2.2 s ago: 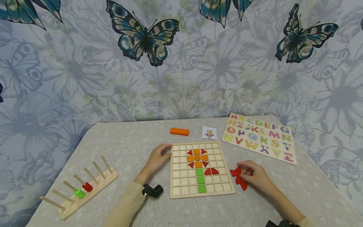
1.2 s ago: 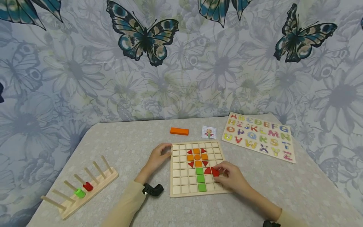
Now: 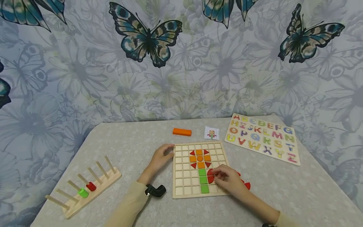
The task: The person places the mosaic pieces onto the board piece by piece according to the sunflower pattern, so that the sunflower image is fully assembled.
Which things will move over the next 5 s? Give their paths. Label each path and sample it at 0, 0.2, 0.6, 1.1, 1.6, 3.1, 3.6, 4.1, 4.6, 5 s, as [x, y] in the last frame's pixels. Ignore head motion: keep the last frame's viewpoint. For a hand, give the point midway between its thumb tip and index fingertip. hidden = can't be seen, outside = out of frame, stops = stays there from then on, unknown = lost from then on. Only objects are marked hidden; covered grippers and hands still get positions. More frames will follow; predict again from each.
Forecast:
red quarter-circle mosaic piece: hidden hidden [236, 174] [237, 171] [237, 170] [187, 174] stops
right hand: [208, 176] [217, 173] [227, 172] [230, 170] [233, 168] [182, 171] [182, 172] [183, 170] [204, 168] [229, 171]

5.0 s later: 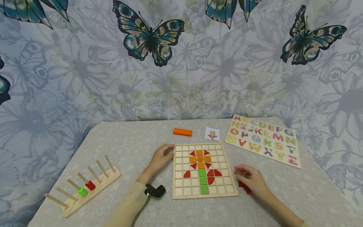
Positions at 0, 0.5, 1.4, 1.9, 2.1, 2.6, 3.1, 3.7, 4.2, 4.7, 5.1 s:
red quarter-circle mosaic piece: [241, 184] [241, 183] [240, 180] [234, 176] [223, 172] [196, 172] stops
red quarter-circle mosaic piece: [248, 190] [248, 190] [248, 190] [248, 190] [248, 190] [248, 190] [248, 190] [248, 190] [248, 190] [245, 182] [239, 180]
right hand: [229, 172] [232, 177] [232, 177] [225, 174] [214, 171] [187, 172] [184, 172] [208, 165] [234, 174] [238, 179] [237, 177]

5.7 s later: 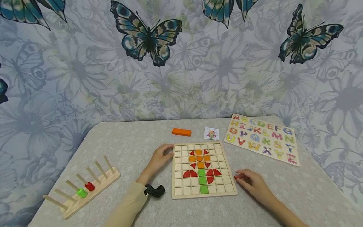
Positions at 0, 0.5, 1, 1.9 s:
red quarter-circle mosaic piece: [238, 178] [239, 177] [228, 173] [194, 179]
right hand: [232, 177] [234, 176] [221, 172] [186, 178]

